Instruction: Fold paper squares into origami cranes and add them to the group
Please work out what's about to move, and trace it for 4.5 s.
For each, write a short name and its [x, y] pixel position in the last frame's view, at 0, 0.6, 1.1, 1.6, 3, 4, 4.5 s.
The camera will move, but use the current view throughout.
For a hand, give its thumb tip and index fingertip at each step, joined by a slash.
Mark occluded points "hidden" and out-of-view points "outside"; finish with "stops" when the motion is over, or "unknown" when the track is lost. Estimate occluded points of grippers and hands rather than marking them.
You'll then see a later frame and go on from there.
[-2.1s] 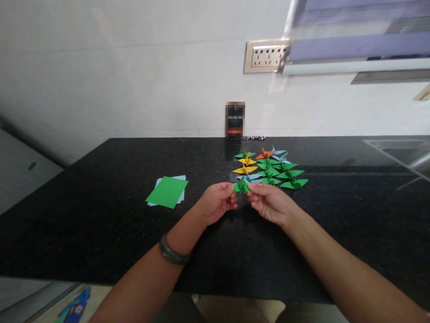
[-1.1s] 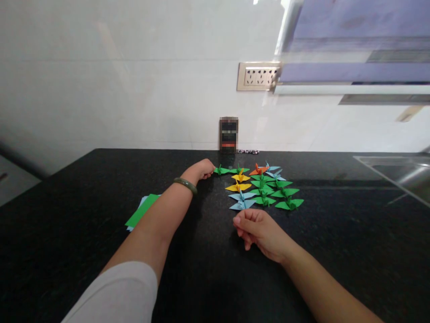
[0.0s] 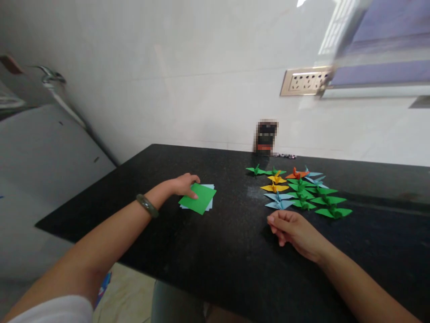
green paper square: [198, 198] [194, 202] [231, 219] [263, 222] [273, 205] [273, 206] [273, 218]
left hand: [195, 198]/[198, 184] [194, 197]/[201, 190] [228, 211]/[236, 202] [249, 186]/[262, 202] [264, 204]/[263, 203] [264, 205]/[264, 205] [266, 217]/[266, 223]
right hand: [267, 218]/[272, 226] [266, 219]/[272, 227] [263, 227]/[262, 204] [278, 217]/[264, 218] [278, 203]/[281, 213] [279, 204]/[283, 215] [274, 211]/[276, 219]

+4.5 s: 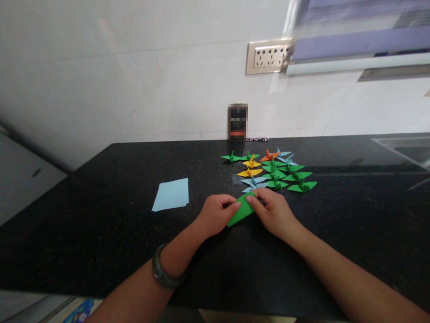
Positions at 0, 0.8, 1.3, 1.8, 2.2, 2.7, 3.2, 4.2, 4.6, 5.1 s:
green paper square: [241, 209] [247, 202] [242, 215] [241, 214] [241, 213] [230, 200] [237, 197] [238, 202] [239, 209] [237, 205]
left hand: [241, 205]/[242, 211] [246, 206]/[244, 215] [237, 206]/[240, 209] [235, 203]/[236, 209] [232, 199]/[230, 205] [232, 191]/[232, 193] [234, 192]/[244, 194] [248, 205]/[250, 208] [241, 202]/[241, 206] [237, 198]/[237, 201]
right hand: [248, 198]/[250, 206] [253, 191]/[253, 197] [246, 207]/[245, 213] [247, 204]/[245, 210] [251, 196]/[250, 197] [249, 197]/[240, 198] [248, 197]/[249, 205] [245, 197]/[247, 203] [245, 201]/[245, 198] [240, 205]/[248, 215]

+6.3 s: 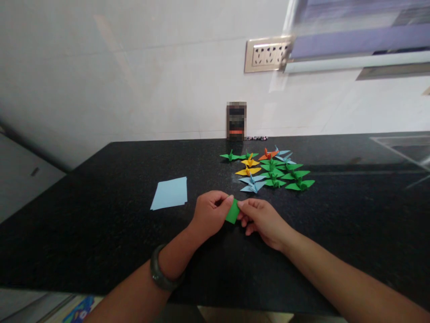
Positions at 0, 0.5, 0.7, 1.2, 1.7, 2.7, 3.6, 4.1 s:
green paper square: [232, 212] [232, 210] [234, 210] [235, 216] [240, 210] [237, 199] [244, 204] [240, 209]
left hand: [233, 197]/[230, 208] [231, 196]/[229, 205] [232, 195]/[230, 205] [237, 198]/[233, 208] [237, 199]/[235, 210] [232, 194]/[230, 201] [236, 197]/[238, 200] [237, 201]/[238, 198]
right hand: [237, 204]/[239, 211] [237, 202]/[241, 210] [239, 201]/[241, 207] [236, 203]/[239, 212] [242, 196]/[246, 204] [244, 192]/[247, 201] [242, 195]/[244, 202] [240, 198]/[241, 205]

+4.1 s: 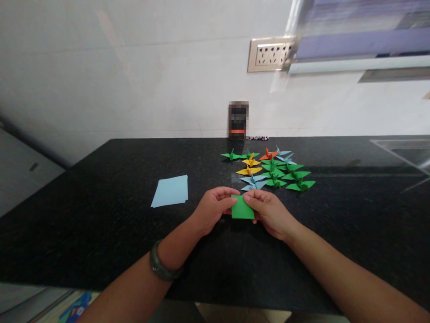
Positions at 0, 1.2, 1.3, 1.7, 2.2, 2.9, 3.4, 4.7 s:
green paper square: [242, 207] [241, 208] [238, 207] [238, 208] [240, 211] [233, 214] [234, 217] [235, 218]
left hand: [239, 200]/[239, 196] [238, 200]/[240, 197] [237, 200]/[238, 198] [235, 200]/[238, 204] [240, 204]/[239, 208] [237, 201]/[242, 201] [239, 203]/[241, 204] [240, 204]/[235, 208]
right hand: [242, 197]/[243, 204] [243, 197]/[241, 199] [241, 199]/[238, 199] [243, 200]/[239, 207] [246, 196]/[241, 191] [249, 207]/[236, 206] [251, 206]/[241, 212] [239, 203]/[243, 207]

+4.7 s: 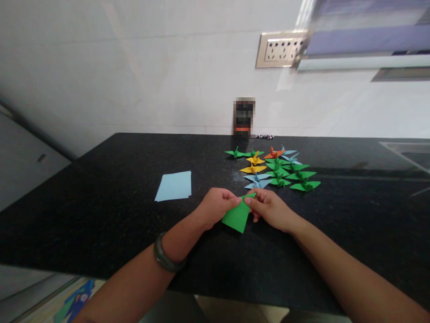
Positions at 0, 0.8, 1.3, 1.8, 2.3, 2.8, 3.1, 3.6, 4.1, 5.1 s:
green paper square: [238, 214] [236, 207] [241, 204] [240, 204] [236, 207] [236, 209] [235, 209] [232, 208] [232, 208] [237, 209]
right hand: [243, 200]/[247, 204] [243, 198]/[246, 210] [246, 193]/[254, 204] [248, 198]/[252, 175] [251, 198]/[239, 196] [251, 202]/[239, 200] [252, 201]/[238, 200] [249, 208]/[235, 202] [245, 201]/[240, 200] [243, 200]/[248, 210]

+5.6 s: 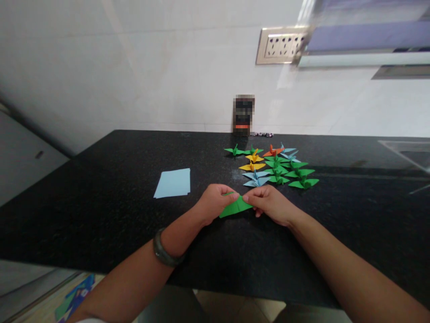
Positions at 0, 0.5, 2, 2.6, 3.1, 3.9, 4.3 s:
green paper square: [236, 206] [234, 208] [242, 181] [245, 195] [240, 201] [238, 205] [236, 206]
left hand: [241, 196]/[238, 200] [239, 195]/[238, 199] [238, 184]/[238, 188] [242, 189]/[241, 192] [240, 190]/[238, 193] [242, 193]/[236, 197] [239, 194]/[236, 198]
right hand: [242, 200]/[241, 205] [241, 199]/[243, 207] [243, 202]/[238, 200] [247, 189]/[245, 189] [251, 199]/[242, 200] [242, 195]/[244, 201] [242, 198]/[244, 203]

